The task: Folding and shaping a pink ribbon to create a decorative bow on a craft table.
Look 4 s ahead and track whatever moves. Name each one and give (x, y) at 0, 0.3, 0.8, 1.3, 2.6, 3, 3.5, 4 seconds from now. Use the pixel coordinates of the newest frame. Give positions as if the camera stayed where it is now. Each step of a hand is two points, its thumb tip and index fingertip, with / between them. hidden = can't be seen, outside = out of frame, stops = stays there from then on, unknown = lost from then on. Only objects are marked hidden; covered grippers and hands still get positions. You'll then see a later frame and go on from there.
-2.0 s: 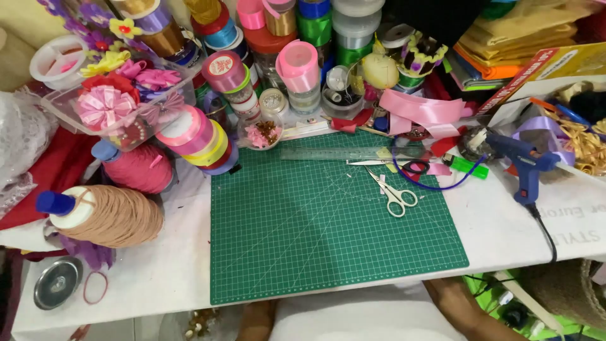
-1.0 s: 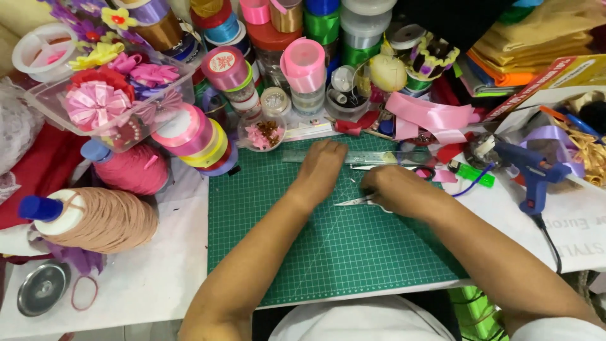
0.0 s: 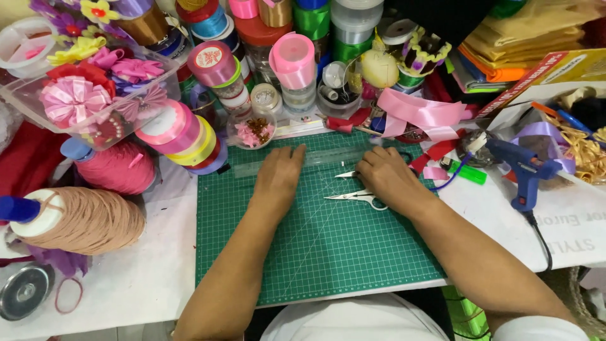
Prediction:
metal ruler: (309, 159) (292, 163) (288, 162) (287, 164) (272, 176) stops
thin blue headband: (442, 186) (429, 173) (452, 155) (446, 167) (447, 157) (370, 138) (340, 163) (357, 137)
black-handled scissors: (350, 174) (349, 176) (397, 176) stops
left hand: (292, 162)/(301, 149) (269, 169)/(276, 162) (263, 171)/(269, 164) (265, 173)/(272, 165) (299, 144)/(314, 143) (315, 153)/(313, 146) (346, 171)/(349, 171) (339, 166)/(342, 166)
right hand: (359, 175)/(363, 173) (357, 175)/(360, 173) (384, 158)/(388, 159) (377, 142)/(380, 127) (384, 171)/(390, 164) (376, 151)/(376, 152) (348, 175)/(345, 156) (363, 159)/(359, 149)

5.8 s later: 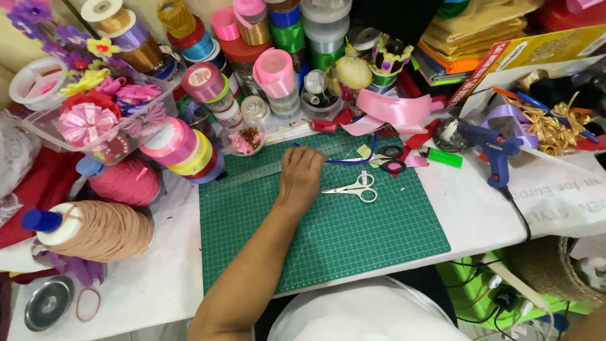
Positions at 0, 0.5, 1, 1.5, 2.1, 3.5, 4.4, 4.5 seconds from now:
thin blue headband: (347, 162) (318, 163) (327, 157) stops
stack of pink ribbon strips: (395, 109) (378, 103) (379, 87) (313, 164) (305, 165) stops
pink satin ribbon strip: hidden hidden hidden (396, 116) (393, 110) (295, 139) (290, 136) (289, 135)
left hand: (321, 157)/(323, 161) (299, 156)/(301, 156) (315, 158)/(312, 146) (312, 162)/(313, 161) (312, 154)/(300, 140) (293, 143)/(294, 143) (296, 143)/(292, 139) (295, 144)/(291, 138)

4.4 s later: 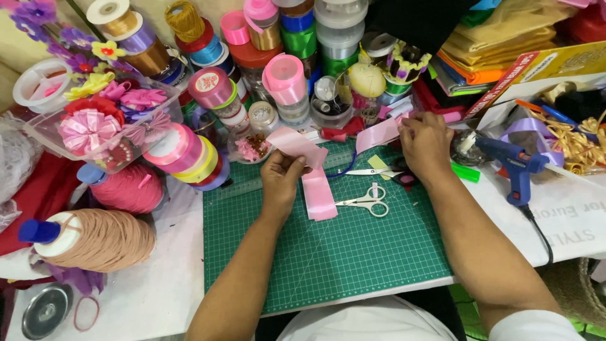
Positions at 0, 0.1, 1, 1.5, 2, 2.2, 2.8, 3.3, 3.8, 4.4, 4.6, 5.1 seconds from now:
pink satin ribbon strip: (298, 148) (298, 147) (310, 171) (336, 184) (297, 150) (290, 149) (332, 154) (333, 154) (341, 155) (334, 154) stops
small folded pink ribbon petal: (401, 120) (402, 119) (341, 163) (341, 163) (341, 164) (341, 162) (341, 169) (335, 167) (335, 167) (337, 170) (335, 175) (334, 176)
left hand: (305, 156)/(301, 151) (304, 156)/(299, 150) (303, 158)/(300, 144) (322, 167)/(337, 162) (290, 153)/(292, 149) (285, 156)/(277, 145) (341, 174)/(335, 162) (337, 172)/(332, 171) (331, 168)/(333, 175) (329, 168)/(331, 169) (330, 168)/(330, 170) (329, 168)/(327, 171)
right hand: (401, 129)/(404, 125) (404, 127)/(406, 122) (362, 154)/(356, 144) (351, 171)/(347, 172) (347, 169)/(346, 163) (345, 166)/(347, 164) (350, 167)/(345, 168) (340, 175)/(341, 172) (346, 168)/(341, 168) (348, 169)/(345, 168) (344, 171)/(342, 172) (343, 173)/(341, 172)

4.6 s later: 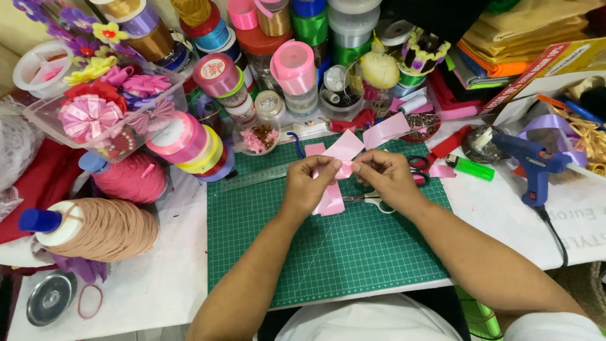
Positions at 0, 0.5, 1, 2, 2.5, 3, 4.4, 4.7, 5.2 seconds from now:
pink satin ribbon strip: (343, 150) (341, 151) (312, 140) (347, 174) (342, 176) (343, 177) (347, 186) (344, 199) (333, 172)
small folded pink ribbon petal: (344, 170) (343, 170) (352, 157) stops
left hand: (339, 162)/(338, 164) (337, 162)/(336, 165) (311, 155)/(312, 133) (329, 171)/(321, 140) (325, 170)/(318, 136) (332, 171)/(320, 136) (342, 183)/(332, 142) (346, 192)/(343, 148) (322, 163)/(305, 138)
right hand: (353, 166)/(351, 166) (352, 167)/(350, 166) (365, 154)/(362, 152) (357, 167)/(352, 163) (356, 171)/(347, 171) (353, 173)/(345, 174) (354, 189)/(352, 187) (355, 194)/(353, 192) (327, 213)/(329, 186)

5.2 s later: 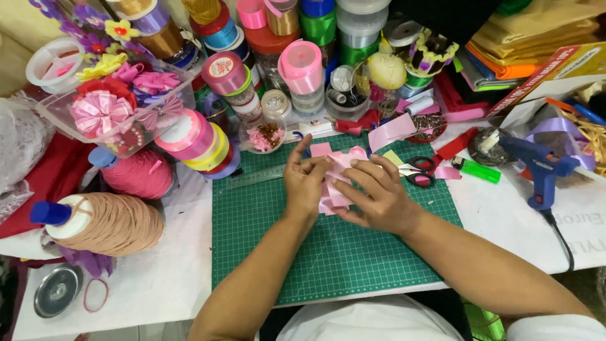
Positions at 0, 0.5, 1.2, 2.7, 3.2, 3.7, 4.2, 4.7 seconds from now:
pink satin ribbon strip: (339, 170) (346, 159) (361, 157) (365, 157) (365, 165) (364, 165) (355, 176) (365, 196)
left hand: (327, 162)/(311, 137) (336, 164)/(322, 146) (348, 170)/(352, 161) (354, 175)/(356, 161) (353, 179)/(355, 161) (351, 170)/(325, 143) (350, 171)/(311, 132) (363, 191)/(337, 134)
right hand: (332, 211)/(335, 185) (346, 182)/(347, 180) (356, 171)/(360, 162) (359, 163)/(369, 159) (362, 168)/(373, 151) (358, 167)/(377, 145) (358, 177)/(360, 151) (357, 178)/(356, 179)

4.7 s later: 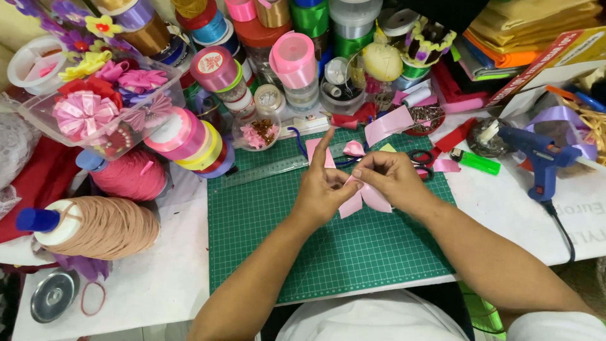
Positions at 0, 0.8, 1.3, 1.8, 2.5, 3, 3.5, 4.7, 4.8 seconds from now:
pink satin ribbon strip: (361, 192) (349, 181) (349, 179) (350, 172) (350, 171) (344, 170) (337, 173) (341, 174) (342, 175)
left hand: (359, 188)/(330, 130) (348, 174)/(315, 130) (347, 174)/(310, 129) (346, 172)/(313, 133) (346, 167)/(312, 141) (342, 166)/(309, 145) (336, 162)/(306, 144) (341, 164)/(313, 141) (341, 165)/(313, 141)
right hand: (352, 174)/(351, 176) (350, 172)/(351, 168) (348, 173)/(350, 163) (344, 181)/(344, 160) (346, 172)/(348, 155) (347, 162)/(351, 156) (344, 168)/(338, 163) (345, 167)/(344, 160) (344, 168)/(346, 158)

